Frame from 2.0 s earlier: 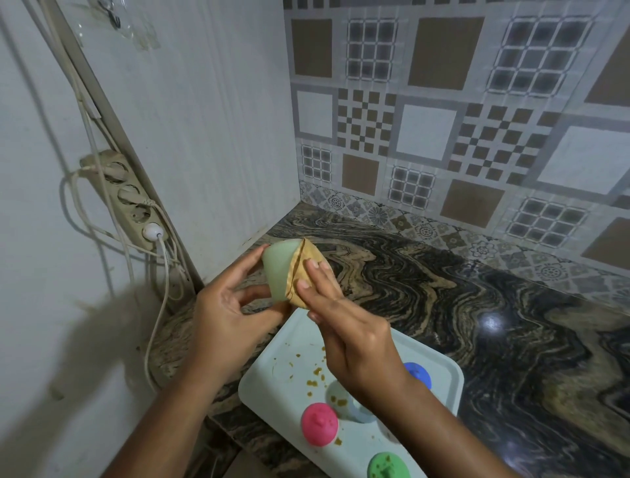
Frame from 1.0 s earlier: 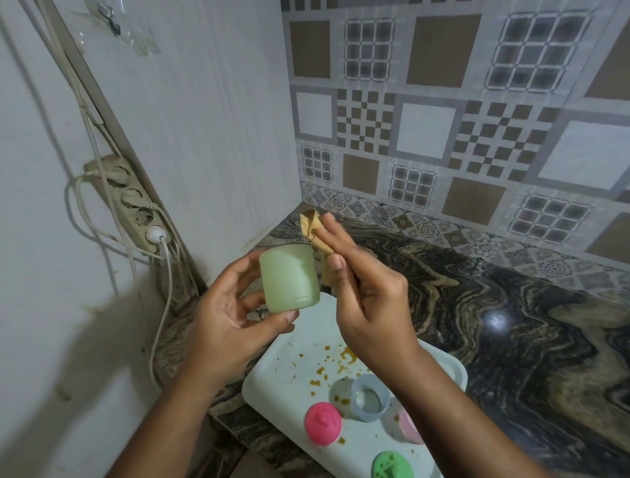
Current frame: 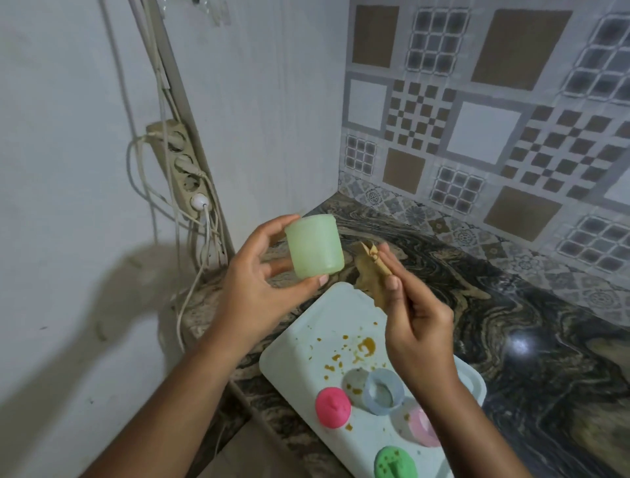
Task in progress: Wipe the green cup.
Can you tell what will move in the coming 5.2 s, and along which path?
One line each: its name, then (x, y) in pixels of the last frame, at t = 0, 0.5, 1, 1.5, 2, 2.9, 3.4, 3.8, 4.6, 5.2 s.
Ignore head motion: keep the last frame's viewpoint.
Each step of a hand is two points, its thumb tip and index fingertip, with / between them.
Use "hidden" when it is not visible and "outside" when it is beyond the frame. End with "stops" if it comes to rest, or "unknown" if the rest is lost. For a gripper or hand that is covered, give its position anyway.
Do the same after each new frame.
translucent green cup: (314, 245) (335, 250) (316, 236) (336, 251) (324, 243) (331, 247) (330, 241) (341, 250) (320, 236) (332, 250)
folded tan cloth: (373, 273) (357, 221) (358, 275) (352, 220) (348, 257) (351, 240) (376, 273) (379, 228) (350, 286) (343, 218)
left hand: (326, 280)/(299, 217) (340, 283)/(311, 215) (328, 271)/(297, 213) (342, 288)/(314, 218) (336, 276)/(301, 217) (347, 279)/(309, 214) (338, 280)/(310, 217) (347, 289)/(323, 213) (327, 269)/(302, 208) (337, 284)/(314, 215)
right hand: (389, 278)/(381, 249) (371, 239)/(359, 208) (375, 290)/(365, 264) (369, 242)/(359, 213) (366, 287)/(356, 260) (370, 269)/(357, 241) (399, 281)/(390, 252) (397, 235)/(388, 205) (372, 307)/(356, 285) (368, 247)/(355, 217)

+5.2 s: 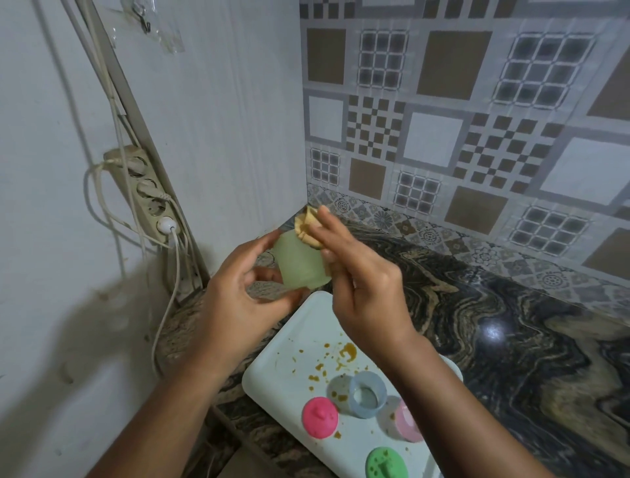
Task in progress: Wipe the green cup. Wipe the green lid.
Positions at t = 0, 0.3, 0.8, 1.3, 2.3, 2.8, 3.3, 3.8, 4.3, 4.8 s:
translucent green cup: (300, 260) (281, 254) (297, 255) (292, 260) (282, 273) (279, 296) (278, 296) stops
folded tan cloth: (308, 229) (307, 252) (335, 252) (323, 255) (304, 270) (293, 287) (300, 284) (389, 367) (425, 468) (423, 463)
green lid with knob: (387, 466) (387, 466) (387, 466) (387, 466) (387, 466) (387, 466) (387, 466) (387, 466) (399, 476) (398, 471)
left hand: (308, 293)/(280, 228) (298, 289)/(270, 230) (303, 290)/(270, 230) (300, 297)/(266, 238) (278, 273)/(281, 269) (276, 295)/(276, 302) (278, 290)/(273, 282) (355, 375)/(357, 358) (383, 477)/(384, 463) (387, 473)/(387, 460)
right hand: (334, 254)/(318, 227) (316, 289)/(300, 264) (355, 275)/(344, 254) (342, 279)/(327, 259) (312, 265)/(298, 266) (302, 285)/(295, 299) (308, 279)/(305, 298) (408, 365)/(388, 350) (433, 477)/(417, 455) (436, 469)/(416, 443)

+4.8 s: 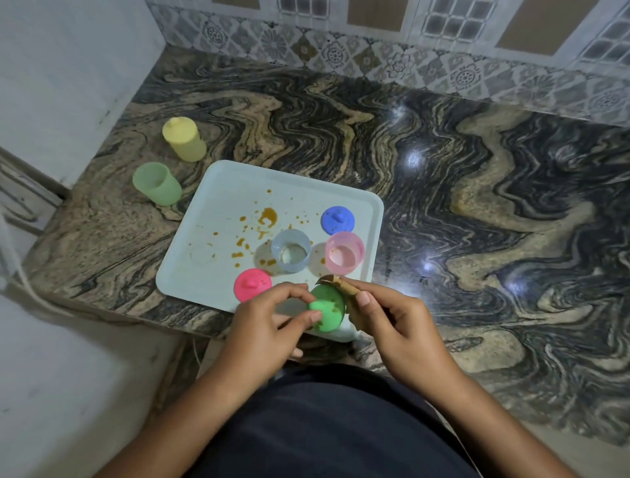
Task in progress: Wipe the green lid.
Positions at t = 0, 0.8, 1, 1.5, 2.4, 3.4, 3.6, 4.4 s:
folded tan cloth: (346, 294) (259, 251) (245, 236) (234, 260) (232, 258) (229, 250) (230, 250) (224, 246)
green lid with knob: (326, 307) (225, 273) (226, 294) (198, 271) (202, 268) (196, 258) (197, 258) (192, 254)
left hand: (317, 312)/(315, 303) (227, 309)/(216, 258) (209, 332)/(212, 268) (215, 300)/(180, 249) (186, 295)/(185, 255) (177, 288)/(179, 245) (200, 292)/(174, 243) (172, 273)/(177, 247)
right hand: (358, 294)/(338, 279) (274, 278)/(259, 254) (265, 250)/(244, 234) (243, 255)/(215, 238) (248, 261)/(219, 240) (242, 256)/(212, 232) (244, 251)/(216, 227) (241, 253)/(210, 229)

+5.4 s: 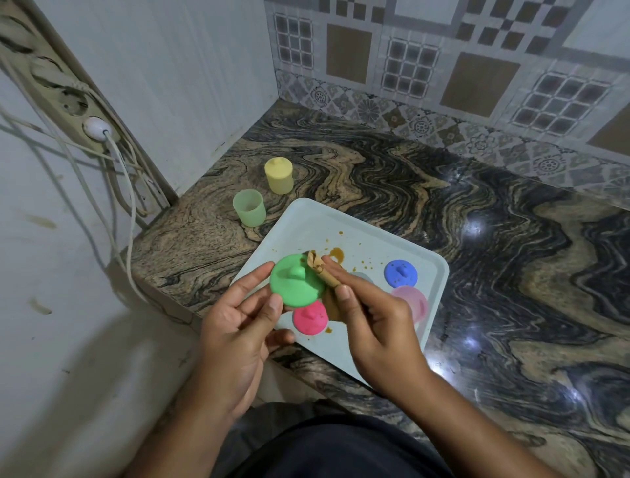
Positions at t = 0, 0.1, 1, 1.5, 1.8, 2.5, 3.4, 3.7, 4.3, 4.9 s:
folded tan cloth: (325, 278) (323, 279) (334, 276) (323, 277) (329, 263) (341, 267) (341, 289) (329, 290) (290, 180) (265, 182)
green lid with knob: (297, 280) (298, 281) (296, 292) (294, 281) (310, 304) (307, 272) (315, 292) (309, 298) (241, 193) (250, 199)
left hand: (280, 305)/(276, 266) (283, 304)/(278, 264) (292, 317)/(277, 273) (289, 310)/(280, 270) (288, 324)/(293, 278) (294, 292)/(286, 258) (294, 300)/(299, 272) (314, 297)/(309, 288) (245, 193)/(240, 184) (249, 195)/(249, 190)
right hand: (339, 287)/(323, 259) (335, 294)/(321, 263) (346, 286)/(330, 261) (338, 307)/(326, 278) (342, 286)/(326, 262) (354, 289)/(344, 263) (349, 283)/(330, 268) (337, 299)/(321, 270) (288, 199)/(277, 180) (270, 193)/(264, 181)

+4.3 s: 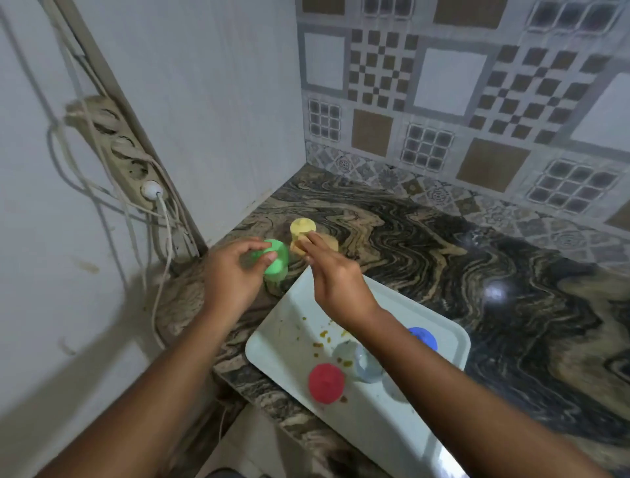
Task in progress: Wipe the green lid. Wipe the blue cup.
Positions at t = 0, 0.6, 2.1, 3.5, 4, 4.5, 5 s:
folded tan cloth: (315, 245) (290, 242) (350, 257) (400, 297) (361, 293) (380, 334) (391, 312)
translucent blue cup: (367, 363) (367, 363) (367, 363) (364, 307) (329, 294) (305, 294) (325, 316)
left hand: (274, 254)/(270, 246) (274, 251)/(274, 247) (318, 257)/(322, 249) (365, 350)/(344, 266) (343, 341)/(311, 263) (314, 334)/(282, 269) (336, 352)/(301, 278)
right hand: (313, 262)/(303, 244) (294, 253)/(289, 240) (362, 252)/(352, 236) (413, 293)/(395, 272) (378, 335)/(360, 305) (418, 324)/(380, 320) (401, 313)/(388, 289)

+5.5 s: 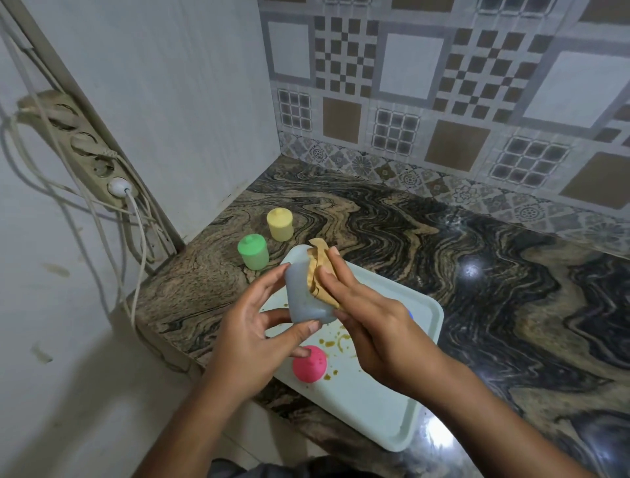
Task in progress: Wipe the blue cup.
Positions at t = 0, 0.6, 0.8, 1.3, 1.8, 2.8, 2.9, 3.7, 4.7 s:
folded tan cloth: (321, 272) (353, 292) (346, 264) (308, 278) (346, 297) (316, 309) (320, 316) (305, 253) (304, 234)
translucent blue cup: (307, 293) (293, 281) (308, 286) (286, 275) (288, 270) (283, 258) (277, 255) (293, 276) (294, 268)
left hand: (317, 330)/(293, 266) (300, 318)/(274, 257) (314, 328)/(290, 258) (300, 314)/(274, 257) (295, 305)/(266, 244) (289, 296)/(259, 242) (288, 295)/(256, 242) (305, 316)/(273, 250) (310, 307)/(274, 242)
right hand: (341, 308)/(326, 264) (372, 293)/(356, 265) (359, 276)/(341, 241) (331, 313)/(311, 284) (364, 292)/(345, 274) (341, 331)/(318, 309) (345, 332)/(322, 313) (329, 285)/(311, 250) (324, 268)/(308, 233)

